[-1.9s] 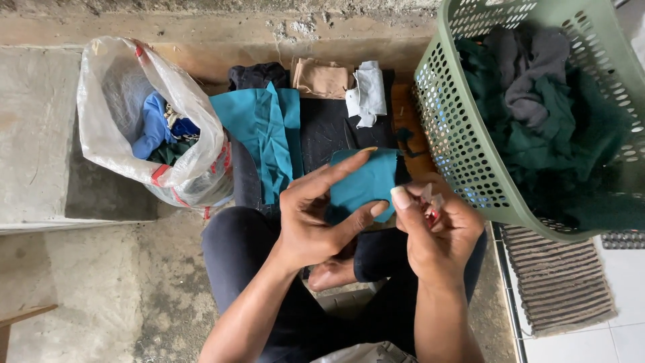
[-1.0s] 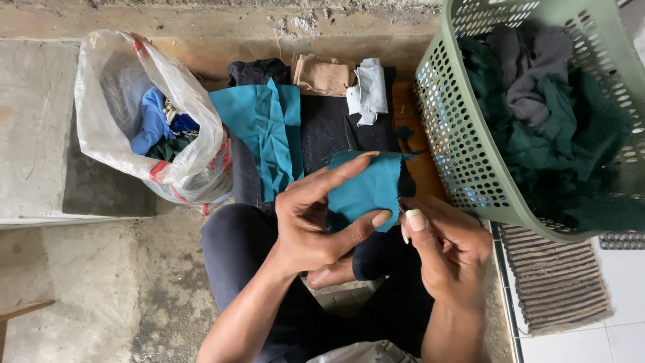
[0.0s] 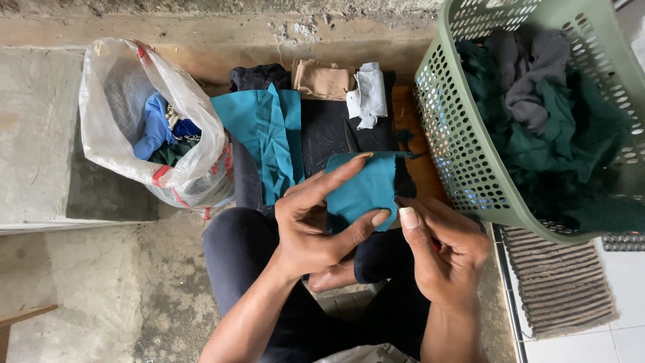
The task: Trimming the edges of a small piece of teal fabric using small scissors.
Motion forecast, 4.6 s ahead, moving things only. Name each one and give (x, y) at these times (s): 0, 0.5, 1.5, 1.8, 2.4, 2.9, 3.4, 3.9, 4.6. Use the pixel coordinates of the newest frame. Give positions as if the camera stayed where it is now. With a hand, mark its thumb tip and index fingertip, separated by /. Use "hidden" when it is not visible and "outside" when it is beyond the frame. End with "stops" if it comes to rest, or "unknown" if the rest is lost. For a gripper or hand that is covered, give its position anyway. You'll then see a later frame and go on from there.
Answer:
right hand: (405, 211)/(394, 208) (408, 212)/(393, 218) (405, 211)/(412, 250) (408, 212)/(401, 241) (411, 212)/(399, 243) (412, 208)/(392, 222) (412, 207)/(392, 228) (410, 208)/(386, 217) (428, 210)/(405, 233)

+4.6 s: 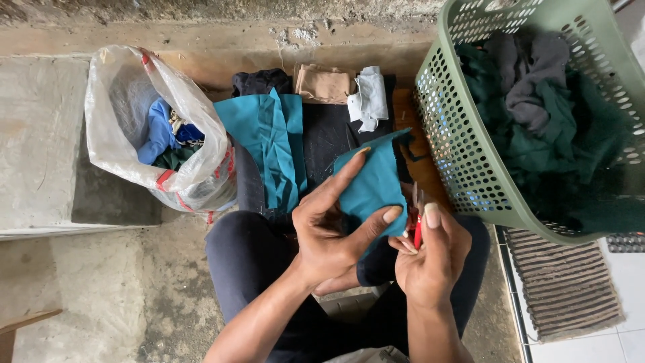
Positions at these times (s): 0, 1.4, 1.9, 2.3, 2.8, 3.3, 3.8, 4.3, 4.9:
small teal fabric piece: (373, 190) (368, 189) (376, 200) (373, 194) (366, 192) (363, 189) (369, 189) (371, 188) (354, 176)
small red-handled scissors: (417, 219) (431, 197) (443, 191) (450, 184) (431, 203) (457, 193) (432, 201) (438, 200) (423, 214)
left hand: (394, 214)/(361, 156) (387, 204)/(369, 159) (399, 210)/(386, 162) (391, 208)/(374, 160) (384, 204)/(363, 157) (387, 207)/(358, 148) (393, 213)/(365, 153) (394, 212)/(360, 150) (375, 200)/(340, 140)
right hand: (428, 211)/(406, 234) (391, 189)/(396, 185) (401, 176)/(405, 179) (414, 166)/(416, 179) (391, 194)/(401, 213) (427, 179)/(418, 181) (394, 190)/(400, 205) (407, 179)/(408, 203) (385, 203)/(399, 226)

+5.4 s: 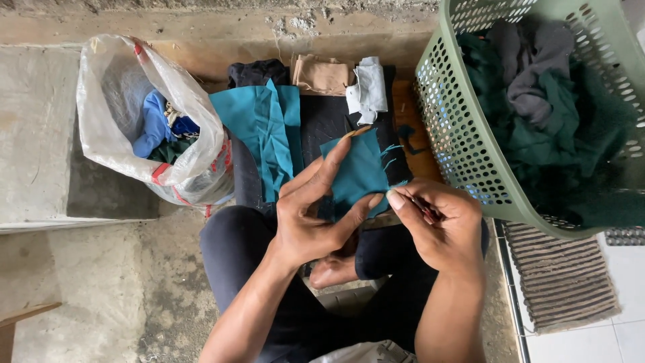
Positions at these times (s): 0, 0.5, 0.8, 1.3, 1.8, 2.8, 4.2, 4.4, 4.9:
small teal fabric piece: (355, 173) (339, 165) (337, 164) (345, 167) (361, 166) (355, 178) (346, 177) (351, 179) (356, 181)
small red-handled scissors: (424, 208) (426, 203) (414, 205) (417, 200) (421, 187) (419, 174) (431, 175) (416, 182) (423, 185)
left hand: (376, 197)/(344, 140) (362, 188)/(316, 126) (364, 191)/(315, 121) (365, 195)/(328, 120) (365, 180)/(316, 105) (373, 182)/(368, 144) (366, 186)/(353, 142) (370, 194)/(358, 144) (381, 199)/(363, 140)
right hand: (392, 197)/(392, 205) (389, 201)/(413, 223) (372, 200)/(389, 216) (384, 198)/(402, 217) (387, 182)/(384, 179) (382, 171)/(384, 165) (400, 171)/(397, 161) (384, 182)/(387, 189) (384, 177)/(390, 187)

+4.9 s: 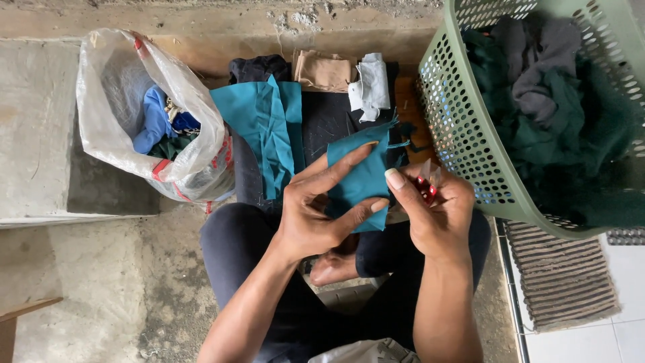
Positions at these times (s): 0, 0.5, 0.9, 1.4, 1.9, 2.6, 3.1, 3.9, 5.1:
small red-handled scissors: (427, 185) (437, 186) (427, 184) (424, 212) (425, 214) (426, 215) (425, 212) (414, 212) (428, 213)
left hand: (385, 198)/(367, 138) (383, 201)/(362, 141) (378, 201)/(354, 140) (380, 210)/(363, 145) (383, 213)/(374, 152) (383, 216)/(381, 155) (382, 212)/(378, 154) (380, 213)/(366, 146) (377, 212)/(363, 143)
right hand: (388, 176)/(393, 186) (397, 172)/(398, 181) (396, 178)/(397, 183) (401, 205)/(384, 198) (399, 210)/(384, 205) (399, 210)/(381, 206) (398, 206)/(380, 201) (400, 207)/(395, 197) (418, 200)/(404, 196)

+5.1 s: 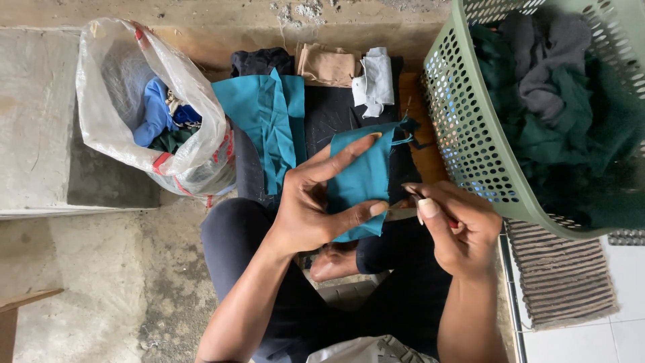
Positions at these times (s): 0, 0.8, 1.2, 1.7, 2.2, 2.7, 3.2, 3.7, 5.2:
small teal fabric piece: (359, 182) (361, 177) (376, 184) (377, 186) (377, 194) (371, 194) (379, 206) (380, 205) (381, 190)
small red-handled scissors: (433, 211) (412, 197) (439, 179) (446, 175) (445, 187) (433, 197) (420, 198) (419, 196) (435, 172)
left hand: (381, 210)/(368, 139) (383, 202)/(367, 138) (393, 219)/(391, 151) (391, 222)/(387, 146) (390, 234)/(386, 154) (388, 235)/(382, 152) (387, 251)/(388, 158) (388, 249)/(388, 160) (388, 238)/(384, 157)
right hand: (423, 197)/(408, 193) (411, 194)/(395, 208) (407, 169)/(413, 161) (421, 157)/(419, 180) (412, 176)/(424, 160) (458, 187)/(421, 168) (423, 193)/(430, 166) (423, 193)/(422, 178) (441, 174)/(439, 142)

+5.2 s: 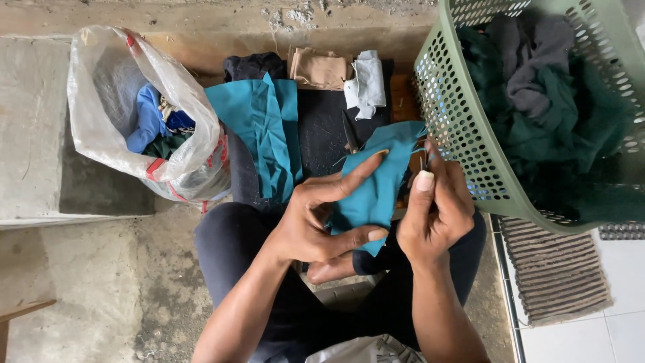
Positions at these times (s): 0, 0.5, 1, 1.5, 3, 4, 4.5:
small teal fabric piece: (373, 189) (377, 198) (377, 199) (381, 197) (387, 180) (389, 177) (392, 171)
small red-handled scissors: (425, 170) (421, 175) (423, 177) (440, 170) (438, 178) (434, 165) (453, 172)
left hand: (382, 236)/(375, 156) (384, 246)/(385, 164) (383, 250)/(384, 167) (388, 244)/(389, 172) (380, 229)/(390, 179) (379, 222)/(387, 179) (379, 224)/(398, 180)
right hand: (431, 172)/(428, 141) (421, 180)/(426, 161) (423, 178)/(425, 163) (436, 176)/(425, 163) (460, 165)/(417, 185) (436, 164)/(413, 175) (422, 152)/(422, 154)

